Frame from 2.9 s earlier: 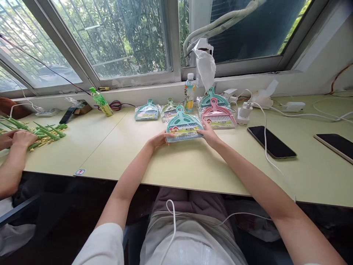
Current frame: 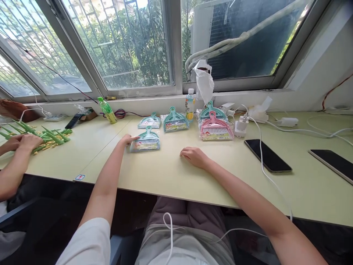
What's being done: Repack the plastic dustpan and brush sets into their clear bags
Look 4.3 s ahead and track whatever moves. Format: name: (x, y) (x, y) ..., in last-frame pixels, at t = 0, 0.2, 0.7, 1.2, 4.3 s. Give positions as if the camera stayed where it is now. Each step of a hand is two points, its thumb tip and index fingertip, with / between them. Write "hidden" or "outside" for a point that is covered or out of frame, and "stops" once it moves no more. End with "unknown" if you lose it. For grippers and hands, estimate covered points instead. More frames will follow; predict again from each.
teal plastic dustpan: (146, 141) (148, 136) (168, 130) (178, 133) (164, 139)
teal brush with blue bristles: (146, 140) (148, 135) (167, 127) (177, 131) (163, 137)
colorful paper label card: (146, 146) (149, 140) (172, 136) (182, 138) (179, 157)
clear plastic bag: (146, 142) (148, 137) (169, 132) (179, 134) (130, 134)
left hand: (141, 137)/(133, 138) (141, 133)/(138, 137) (159, 132)/(160, 131) (167, 137)/(169, 134) (157, 131)/(157, 132)
right hand: (184, 155)/(180, 158) (184, 155)/(180, 158) (186, 150)/(176, 145) (183, 150)/(180, 145) (184, 152)/(184, 149)

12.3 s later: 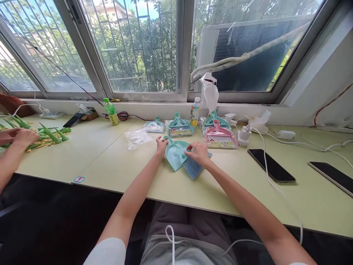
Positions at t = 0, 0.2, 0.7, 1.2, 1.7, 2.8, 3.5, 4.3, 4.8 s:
teal plastic dustpan: (176, 155) (176, 155) (178, 158) (186, 163) (186, 162) (185, 164) (185, 163) (188, 164) (191, 170)
left hand: (169, 141)/(163, 137) (171, 137)/(168, 137) (173, 139)/(171, 139) (182, 140)/(179, 143) (182, 142)/(180, 143) (181, 144)/(180, 143) (178, 138)/(178, 144) (181, 135)/(180, 140) (187, 141)/(185, 146)
right hand: (186, 152)/(189, 153) (182, 152)/(184, 153) (183, 153)/(186, 154) (183, 151)/(186, 152) (183, 151)/(185, 153) (181, 152)/(184, 152) (180, 152)/(183, 152) (185, 144)/(186, 142) (185, 155)/(188, 157)

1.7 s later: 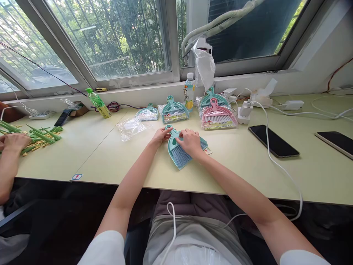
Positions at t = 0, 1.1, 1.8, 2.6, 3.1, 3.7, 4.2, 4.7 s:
teal plastic dustpan: (181, 148) (180, 150) (180, 149) (182, 150) (186, 155) (184, 143) (169, 124) (176, 128)
teal brush with blue bristles: (180, 148) (180, 150) (179, 149) (180, 148) (184, 152) (184, 141) (168, 122) (174, 125)
colorful paper label card: (208, 152) (208, 152) (208, 152) hidden hidden hidden (196, 143) (182, 134)
left hand: (174, 128)/(173, 129) (174, 130)/(173, 129) (171, 124)/(171, 130) (172, 120)/(173, 126) (180, 126)/(179, 131) (181, 133)/(182, 132) (164, 123)/(162, 122) (172, 129)/(169, 125)
right hand: (177, 137)/(180, 138) (175, 138)/(178, 138) (174, 138)/(177, 138) (177, 130)/(178, 127) (178, 141)/(183, 143) (184, 124)/(183, 126) (193, 138)/(190, 134) (188, 130)/(188, 130)

